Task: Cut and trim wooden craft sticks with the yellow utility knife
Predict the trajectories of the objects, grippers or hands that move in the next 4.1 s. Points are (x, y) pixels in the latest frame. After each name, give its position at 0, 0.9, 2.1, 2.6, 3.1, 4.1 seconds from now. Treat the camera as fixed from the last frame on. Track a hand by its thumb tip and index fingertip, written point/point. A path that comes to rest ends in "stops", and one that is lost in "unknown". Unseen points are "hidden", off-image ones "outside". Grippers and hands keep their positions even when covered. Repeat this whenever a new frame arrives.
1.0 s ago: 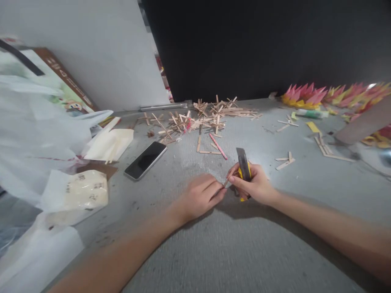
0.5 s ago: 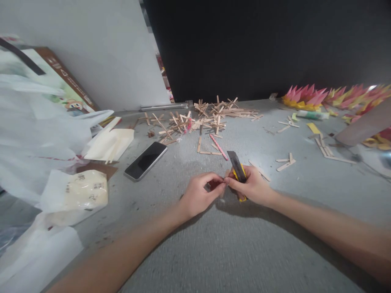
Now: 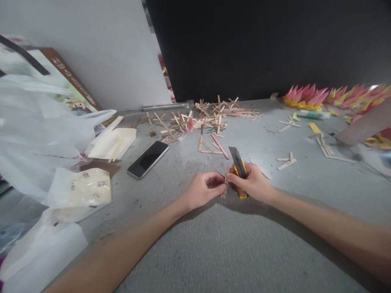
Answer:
yellow utility knife: (239, 169) (237, 171) (229, 174) stops
short wooden craft stick piece: (225, 181) (217, 175) (220, 163) (222, 164) stops
left hand: (229, 188)/(225, 190) (220, 171)/(205, 161) (217, 173)/(219, 179) (219, 175)/(219, 185) (222, 175)/(222, 186) (222, 174)/(223, 185)
right hand: (225, 174)/(230, 179) (223, 177)/(226, 180) (233, 175)/(219, 168) (235, 175)/(220, 167) (235, 173)/(222, 167) (234, 171)/(221, 169)

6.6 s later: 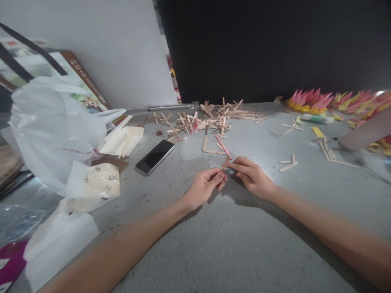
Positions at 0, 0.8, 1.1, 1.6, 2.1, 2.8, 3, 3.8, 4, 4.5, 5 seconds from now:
left hand: (224, 173)/(224, 184) (226, 173)/(226, 183) (226, 173)/(225, 183) (226, 173)/(225, 183) (229, 176)/(228, 181) (228, 176)/(225, 186) (230, 177)/(226, 189) (229, 177)/(225, 190) (227, 177)/(223, 191) (225, 179)/(223, 191) (225, 180)/(223, 190)

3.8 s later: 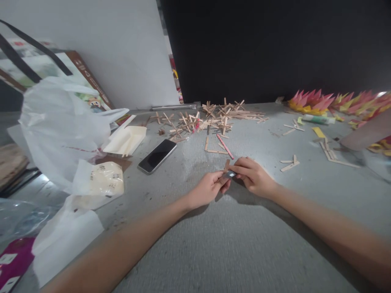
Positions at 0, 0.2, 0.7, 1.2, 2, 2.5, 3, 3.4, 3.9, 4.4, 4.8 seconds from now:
right hand: (239, 173)/(226, 170) (240, 172)/(227, 170) (239, 172)/(225, 170) (237, 172)/(224, 170) (237, 173)/(224, 171) (237, 173)/(224, 171) (237, 174)/(224, 170) (237, 175)/(224, 170) (236, 177)/(225, 174) (235, 174)/(225, 170) (235, 176)/(232, 179)

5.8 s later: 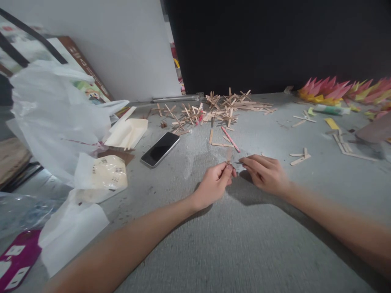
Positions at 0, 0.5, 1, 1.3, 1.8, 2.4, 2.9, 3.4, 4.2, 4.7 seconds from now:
yellow utility knife: (244, 165) (244, 166) (245, 161) (239, 167) (243, 164) (239, 162) (251, 151) (246, 145) (245, 150) (251, 149)
short wooden craft stick piece: (229, 156) (230, 156) (229, 156) (230, 160) (229, 156) (228, 153) (218, 151) (218, 149) stops
left hand: (234, 165)/(233, 178) (234, 165)/(234, 178) (232, 164)/(233, 176) (233, 169)/(234, 178) (231, 164)/(232, 176) (227, 163)/(229, 161) (221, 154)/(220, 155) (220, 154)/(217, 158) stops
right hand: (248, 167)/(239, 164) (249, 168)/(239, 164) (249, 165)/(239, 159) (243, 171)/(233, 165) (245, 167)/(239, 163) (245, 167)/(240, 164) (248, 157)/(243, 151) (252, 151)/(241, 146) (251, 159)/(237, 147) (253, 157)/(242, 139)

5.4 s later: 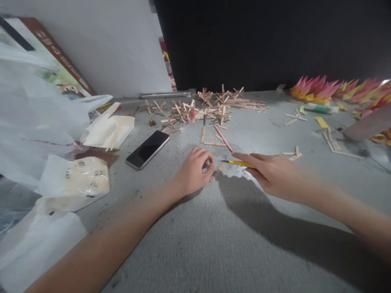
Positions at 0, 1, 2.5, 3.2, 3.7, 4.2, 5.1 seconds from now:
yellow utility knife: (242, 164) (234, 171) (233, 174) (232, 172) (234, 176) (234, 176) (247, 173)
left hand: (212, 164)/(215, 167) (222, 178)/(226, 169) (227, 184)/(225, 169) (227, 182)/(228, 162) (224, 183)/(222, 163) (223, 183)/(227, 164) (200, 148)/(205, 146)
right hand: (252, 169)/(232, 157) (253, 174)/(230, 169) (235, 177)/(243, 176) (234, 175)/(241, 174) (235, 178)/(241, 175) (235, 178)/(240, 176) (243, 175)/(252, 175)

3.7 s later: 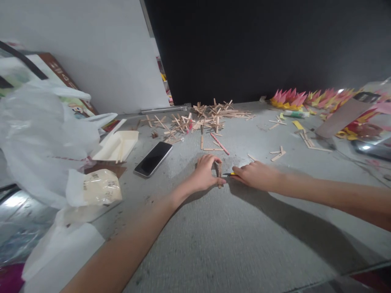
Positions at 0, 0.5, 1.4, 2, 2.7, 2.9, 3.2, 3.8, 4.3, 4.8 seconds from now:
yellow utility knife: (233, 174) (233, 175) (244, 171) (286, 154) (277, 161) (273, 164) (270, 166) (274, 173) (263, 195) (259, 163)
short wooden craft stick piece: (219, 172) (219, 172) (214, 179) (223, 178) (235, 177) (237, 188) (238, 167) (242, 143) stops
long wooden craft stick piece: (252, 158) (252, 158) (252, 158) (252, 158) (252, 158) (252, 158) (252, 158) (252, 168) (244, 193) (227, 171)
left hand: (225, 183)/(222, 165) (224, 182)/(226, 165) (202, 153)/(206, 152) (217, 188)/(215, 177) (235, 180)/(235, 185) (243, 212)/(236, 187) (241, 186)/(237, 167) (241, 160)/(246, 157) (245, 194)/(241, 197) (227, 173)/(233, 170)
right hand: (234, 177)/(239, 174) (234, 177)/(238, 175) (241, 174)/(248, 174) (279, 156)/(284, 162) (269, 162)/(272, 166) (264, 166)/(266, 166) (264, 168)/(263, 168) (269, 174)/(264, 173) (262, 190)/(253, 190) (258, 167)/(257, 165)

